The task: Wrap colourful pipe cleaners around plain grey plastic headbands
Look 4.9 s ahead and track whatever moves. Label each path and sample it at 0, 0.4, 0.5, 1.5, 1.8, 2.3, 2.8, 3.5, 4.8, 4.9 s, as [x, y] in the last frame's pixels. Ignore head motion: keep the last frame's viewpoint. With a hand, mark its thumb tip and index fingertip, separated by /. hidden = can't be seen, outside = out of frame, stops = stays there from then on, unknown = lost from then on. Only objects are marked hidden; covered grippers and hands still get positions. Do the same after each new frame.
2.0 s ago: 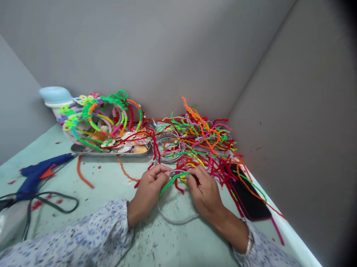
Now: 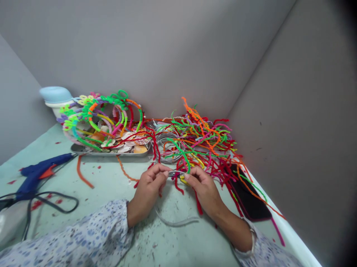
green pipe cleaner: [180, 148] [183, 150] [183, 150] [178, 155] [176, 155] [177, 155] [175, 156] [169, 160] [168, 183] [168, 184]
left hand: [170, 171]/[172, 174] [169, 171]/[171, 174] [169, 172]/[171, 174] [167, 172]/[171, 174] [164, 168]/[167, 170] [165, 168]/[167, 171] stops
right hand: [186, 174]/[191, 182] [186, 173]/[192, 182] [186, 174]/[192, 183] [186, 176]/[189, 180] [184, 175]/[187, 172] [186, 176]/[185, 173] [186, 175]/[185, 172] [186, 175]/[184, 172] [182, 176]/[180, 177] [182, 176]/[180, 177]

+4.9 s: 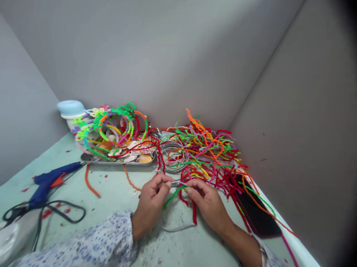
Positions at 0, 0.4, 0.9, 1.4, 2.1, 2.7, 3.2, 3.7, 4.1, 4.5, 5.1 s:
green pipe cleaner: [173, 195] [174, 199] [169, 203] [169, 204] [174, 205] [181, 210] [177, 209] [180, 210] [182, 210] [207, 200] [213, 194]
right hand: [187, 188]/[185, 188] [188, 187]/[186, 191] [188, 187]/[187, 188] [189, 183]/[188, 191] [190, 183]/[190, 194] [190, 185]/[191, 196] [188, 190]/[185, 188] [192, 189]/[188, 187] [192, 188]/[190, 188] [191, 188]/[190, 190] [190, 186]/[190, 192]

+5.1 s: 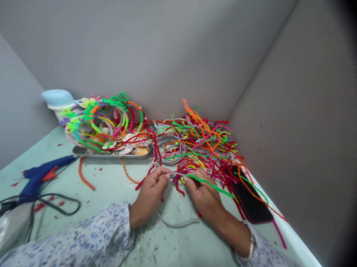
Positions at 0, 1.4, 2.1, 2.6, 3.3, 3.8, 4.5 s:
grey plastic headband with red-wrapped end: [161, 218] [162, 215] [160, 229] [158, 233] [161, 212] [169, 170] [168, 169]
green pipe cleaner: [209, 184] [199, 166] [191, 169] [191, 170] [212, 167] [182, 214] [182, 207]
left hand: [170, 174]/[172, 176] [170, 172]/[171, 171] [175, 181]/[176, 183] [176, 183]/[174, 187] [164, 167]/[165, 164] [179, 180]/[181, 185] [182, 185]/[179, 187]
right hand: [186, 177]/[186, 183] [187, 175]/[184, 177] [182, 182]/[179, 185] [181, 185]/[178, 189] [193, 173]/[191, 173] [192, 188]/[187, 184] [186, 189]/[178, 180]

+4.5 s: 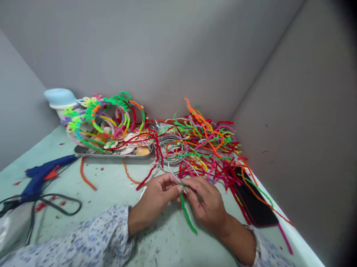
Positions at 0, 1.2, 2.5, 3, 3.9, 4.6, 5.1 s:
grey plastic headband with red-wrapped end: [170, 171] [167, 170] [165, 167] [164, 167] [159, 148] [171, 151] [174, 165]
green pipe cleaner: [185, 210] [178, 216] [170, 224] [175, 221] [173, 203] [174, 212] [175, 215]
left hand: [185, 188]/[182, 189] [181, 183]/[175, 193] [178, 188]/[172, 192] [178, 184]/[173, 192] [176, 175]/[172, 183] [181, 184]/[175, 192] [182, 187]/[174, 193]
right hand: [189, 191]/[181, 183] [187, 192]/[181, 188] [187, 194]/[177, 190] [188, 190]/[178, 187] [190, 189]/[190, 186] [184, 187]/[181, 189] [185, 188]/[181, 194]

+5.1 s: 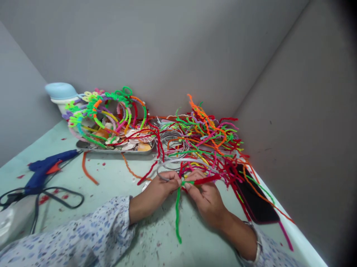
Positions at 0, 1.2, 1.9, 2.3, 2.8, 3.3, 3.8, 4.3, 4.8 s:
grey plastic headband with red-wrapped end: [176, 160] [179, 166] [177, 149] [177, 152] [181, 159] [183, 171] [185, 199] [183, 173] [181, 173]
green pipe cleaner: [177, 209] [182, 214] [186, 206] [188, 211] [192, 212] [191, 200] [182, 170] [183, 163] [175, 162]
left hand: [184, 182]/[176, 188] [186, 180]/[180, 190] [185, 183]/[182, 179] [186, 183]/[183, 181] [185, 183]/[181, 184] [186, 183]/[180, 185] [187, 184]/[178, 185] [185, 179]/[181, 186] [183, 180]/[176, 191]
right hand: [187, 183]/[183, 189] [189, 182]/[187, 190] [192, 177]/[190, 184] [190, 178]/[188, 184] [190, 180]/[187, 186] [189, 181]/[185, 186] [188, 183]/[185, 188] [188, 181]/[184, 182] [186, 183]/[179, 183]

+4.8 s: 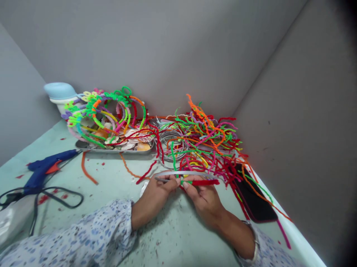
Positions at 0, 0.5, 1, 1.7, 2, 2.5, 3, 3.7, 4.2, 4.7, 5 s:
grey plastic headband with red-wrapped end: [180, 173] [179, 172] [179, 166] [178, 170] [177, 162] [177, 148] [181, 160] [183, 166] [185, 171] [186, 181] [185, 200]
green pipe cleaner: [174, 162] [173, 164] [175, 163] [170, 165] [172, 165] [179, 162] [175, 163] [169, 162] [184, 179] [186, 178] [189, 181]
left hand: [181, 180]/[175, 190] [180, 181]/[173, 191] [180, 178]/[174, 190] [178, 180]/[171, 192] [180, 176]/[175, 190] [181, 179]/[179, 178] [184, 182]/[182, 180] [183, 181]/[184, 179] [182, 180]/[183, 181] [182, 180]/[184, 179] [181, 180]/[182, 183]
right hand: [185, 183]/[178, 183] [184, 185]/[178, 186] [186, 184]/[181, 189] [185, 188]/[179, 192] [185, 184]/[182, 188] [188, 178]/[186, 185] [188, 180]/[187, 186] [188, 181]/[186, 185] [189, 180]/[183, 181] [191, 181]/[187, 183] [190, 182]/[187, 183]

